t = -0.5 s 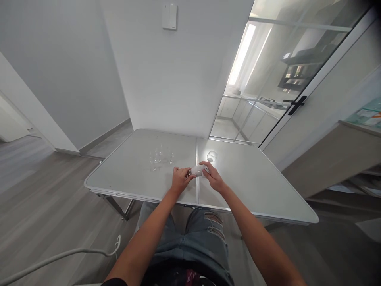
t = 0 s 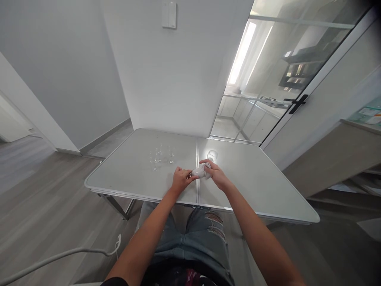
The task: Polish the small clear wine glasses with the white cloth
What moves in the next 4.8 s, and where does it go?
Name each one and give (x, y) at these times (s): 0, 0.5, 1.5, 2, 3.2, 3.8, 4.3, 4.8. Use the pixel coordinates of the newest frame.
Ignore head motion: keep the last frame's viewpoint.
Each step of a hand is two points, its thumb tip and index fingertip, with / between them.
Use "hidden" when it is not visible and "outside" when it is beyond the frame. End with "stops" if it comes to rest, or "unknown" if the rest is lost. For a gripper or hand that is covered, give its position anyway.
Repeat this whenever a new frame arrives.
small clear wine glass: (197, 172) (197, 173) (195, 171) (198, 174) (190, 166) (194, 170) (198, 172) (199, 174)
white cloth: (204, 171) (204, 169) (201, 169) (203, 172) (206, 161) (196, 168) (198, 168) (202, 166)
left hand: (198, 177)/(192, 174) (198, 179)/(194, 174) (197, 177)/(193, 173) (198, 180)/(195, 177) (193, 171)/(189, 167) (194, 173)/(192, 174) (195, 175)/(192, 183) (195, 174)/(189, 179)
right hand: (205, 167)/(201, 164) (205, 164)/(203, 161) (204, 165)/(199, 159) (205, 173)/(199, 167) (207, 166)/(212, 157) (203, 168)/(197, 165) (206, 164)/(200, 164) (206, 168)/(201, 164)

